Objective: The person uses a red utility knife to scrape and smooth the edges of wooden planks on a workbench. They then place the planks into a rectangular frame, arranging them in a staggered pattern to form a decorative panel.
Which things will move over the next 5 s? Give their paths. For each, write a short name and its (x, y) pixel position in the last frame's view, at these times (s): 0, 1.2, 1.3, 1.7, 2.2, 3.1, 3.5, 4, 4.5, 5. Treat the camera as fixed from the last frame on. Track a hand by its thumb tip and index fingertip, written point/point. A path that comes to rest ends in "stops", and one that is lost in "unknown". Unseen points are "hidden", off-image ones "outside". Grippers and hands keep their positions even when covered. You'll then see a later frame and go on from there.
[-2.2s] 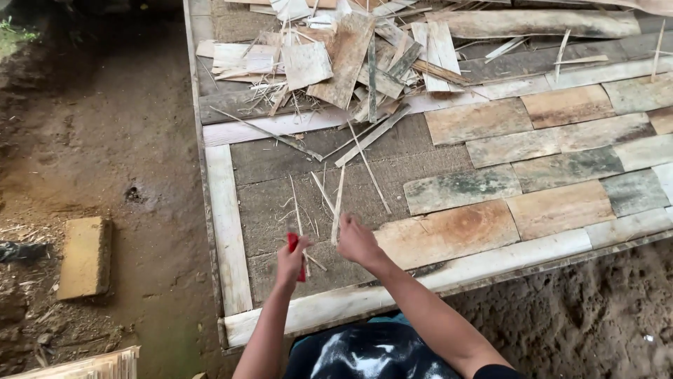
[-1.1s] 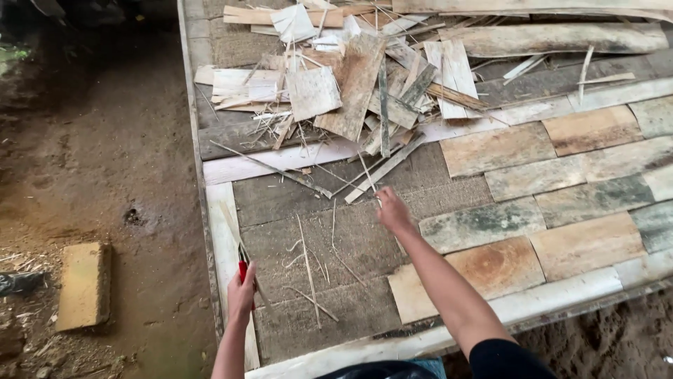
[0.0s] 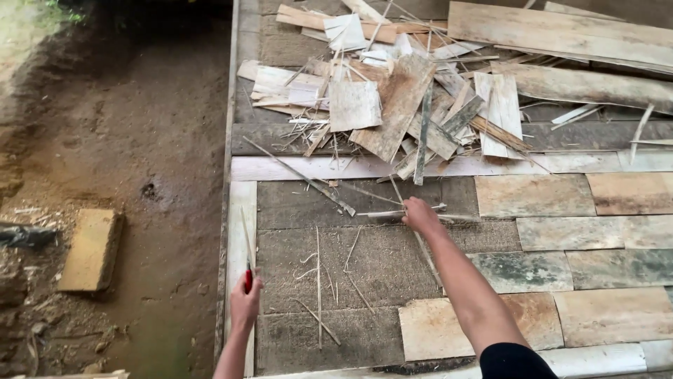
red utility knife: (248, 281) (227, 256) (227, 256) (228, 254) (223, 283) (225, 294) stops
narrow pale wood strip: (249, 258) (230, 247) (230, 246) (232, 245) (225, 267) (228, 281) stops
bunch of thin wood slivers: (412, 214) (314, 173) (314, 169) (343, 192) (359, 250) (332, 263) (338, 252) (334, 295) (353, 269) (354, 261)
left hand: (260, 280)/(261, 273) (239, 254)/(222, 249) (240, 254)/(222, 249) (238, 251)/(223, 249) (234, 283)/(219, 276) (238, 293)/(222, 288) stops
right hand: (404, 219)/(402, 216) (317, 189)/(325, 178) (319, 189)/(325, 181) (331, 196)/(332, 202) (344, 272)/(353, 269) (310, 286)/(324, 283) (324, 272)/(331, 277) (323, 315)/(329, 314) (333, 295)/(346, 293) (337, 281)/(351, 287)

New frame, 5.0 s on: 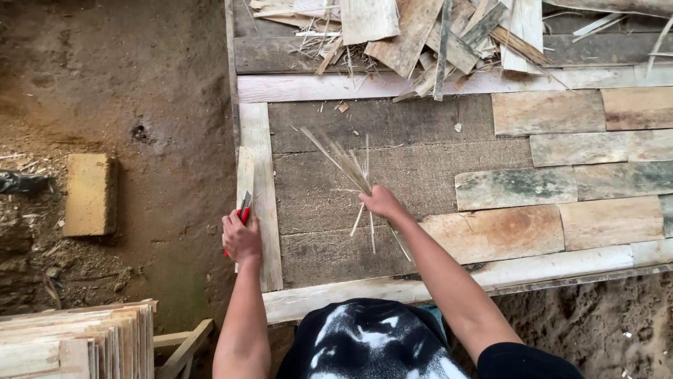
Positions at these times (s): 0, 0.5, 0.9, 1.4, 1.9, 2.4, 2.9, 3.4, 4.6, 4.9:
red utility knife: (242, 218) (241, 216) (240, 217) (241, 216) (239, 217) (240, 217) (242, 218) (240, 221) (315, 251) (316, 252)
narrow pale wood strip: (244, 206) (242, 206) (242, 207) (242, 206) (239, 206) (240, 207) (241, 207) (240, 210) (347, 214) (355, 203)
bunch of thin wood slivers: (364, 189) (373, 181) (381, 71) outside stops
left hand: (255, 217)/(238, 213) (254, 215)/(237, 212) (253, 213)/(235, 211) (252, 213)/(235, 211) (250, 213)/(231, 211) (252, 212)/(232, 213) (251, 214)/(234, 214) (250, 214)/(234, 213) (309, 227)/(318, 233) (322, 241)/(325, 238)
right hand: (354, 201)/(366, 208) (372, 168)/(370, 168) (429, 34)/(395, 46) (450, 167)/(448, 165) (455, 186)/(459, 186) (459, 135)/(463, 130) (458, 128)/(461, 126) (426, 64)/(431, 56) (354, 237)/(357, 226) (361, 245)/(365, 232)

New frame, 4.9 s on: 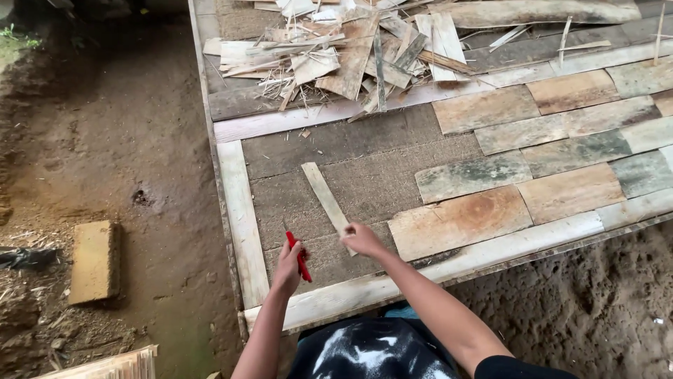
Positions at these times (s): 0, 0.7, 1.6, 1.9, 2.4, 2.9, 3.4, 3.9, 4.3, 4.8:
red utility knife: (297, 253) (383, 220) (420, 88) (421, 74) outside outside (538, 19) (509, 118) (500, 166) (508, 171)
pale plank with dark green mottling: (391, 67) (391, 67) (391, 67) (391, 56) outside outside outside (415, 118) (417, 168) (427, 182)
left hand: (300, 242)/(303, 239) (364, 227)/(360, 219) (374, 194)/(357, 171) (372, 195)/(356, 172) (374, 193)/(357, 171) (374, 193)/(358, 170) (374, 192)/(359, 169) (348, 141)/(342, 137) (363, 182)/(351, 178) (369, 202)/(355, 193)
right hand: (338, 242)/(342, 232) (384, 234)/(383, 237) (409, 82)/(410, 86) (410, 68)/(414, 75) outside outside (522, 10)/(527, 14) (495, 114)/(500, 114) (486, 160)/(488, 162) (493, 168)/(493, 167)

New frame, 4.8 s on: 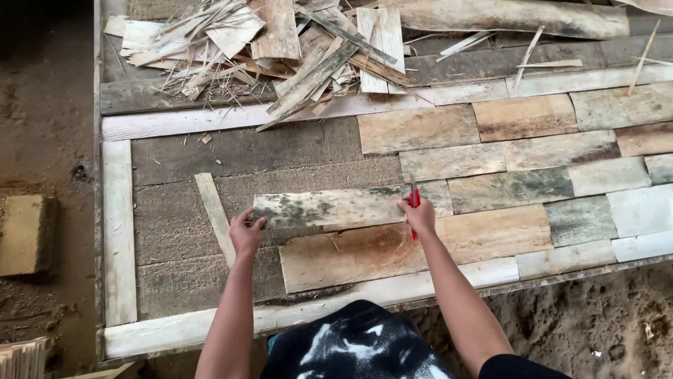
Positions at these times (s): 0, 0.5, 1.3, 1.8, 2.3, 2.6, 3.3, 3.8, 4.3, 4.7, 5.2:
red utility knife: (414, 207) (417, 169) (413, 170) (412, 172) (412, 172) (412, 170) (412, 170) (406, 166) (404, 164) (407, 164) (409, 172)
narrow pale wood strip: (217, 220) (217, 220) (217, 220) (217, 220) (217, 220) (217, 220) (217, 220) (221, 219) (230, 207) (243, 195) (272, 183)
pale plank with dark green mottling: (330, 207) (334, 176) stops
left hand: (267, 221)/(254, 210) (279, 192)/(261, 180) (282, 191)/(267, 180) (284, 192)/(267, 180) (279, 193)/(266, 182) (280, 192)/(268, 182) (259, 193)/(246, 184) (229, 221)/(211, 222) (236, 210)/(220, 205) (252, 196)/(236, 188) (280, 191)/(271, 186)
right hand: (397, 203)/(402, 200) (406, 172)/(406, 169) (401, 169)/(401, 166) (401, 171)/(401, 168) (400, 172)/(401, 169) (400, 171)/(401, 167) (400, 172)/(403, 169) (389, 172)/(403, 169) (387, 170)/(406, 164) (388, 171)/(403, 168) (397, 171)/(402, 169)

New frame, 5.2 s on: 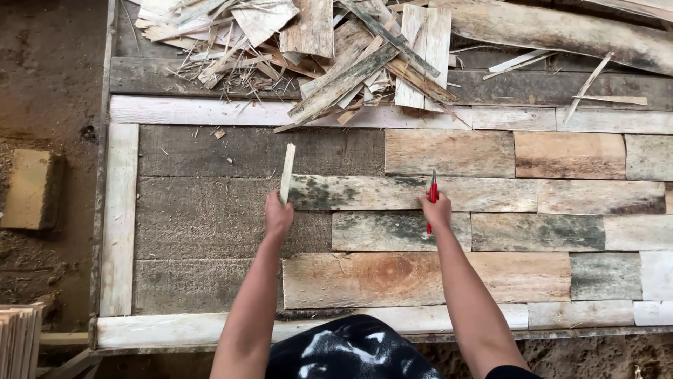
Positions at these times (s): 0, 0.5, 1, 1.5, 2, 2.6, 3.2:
red utility knife: (432, 200) (423, 206) (350, 218) (244, 231) (231, 231) (224, 227) (193, 226)
narrow pale wood strip: (284, 192) (227, 197) (227, 197) (227, 197) (218, 202) (198, 198) (210, 117)
pale plank with dark green mottling: (355, 193) (349, 169) (267, 192) (172, 208) (184, 209) (177, 214) (177, 213)
left hand: (292, 201)/(283, 194) (253, 200)/(230, 173) (212, 206)/(213, 209) (170, 232)/(163, 224) (190, 236)/(167, 217) (194, 258)/(186, 224) (202, 254)/(192, 223)
right hand: (419, 197)/(424, 195) (406, 202)/(413, 202) (346, 205)/(341, 215) (224, 248)/(246, 234) (216, 248)/(236, 235) (211, 240)/(225, 231) (183, 239)/(198, 237)

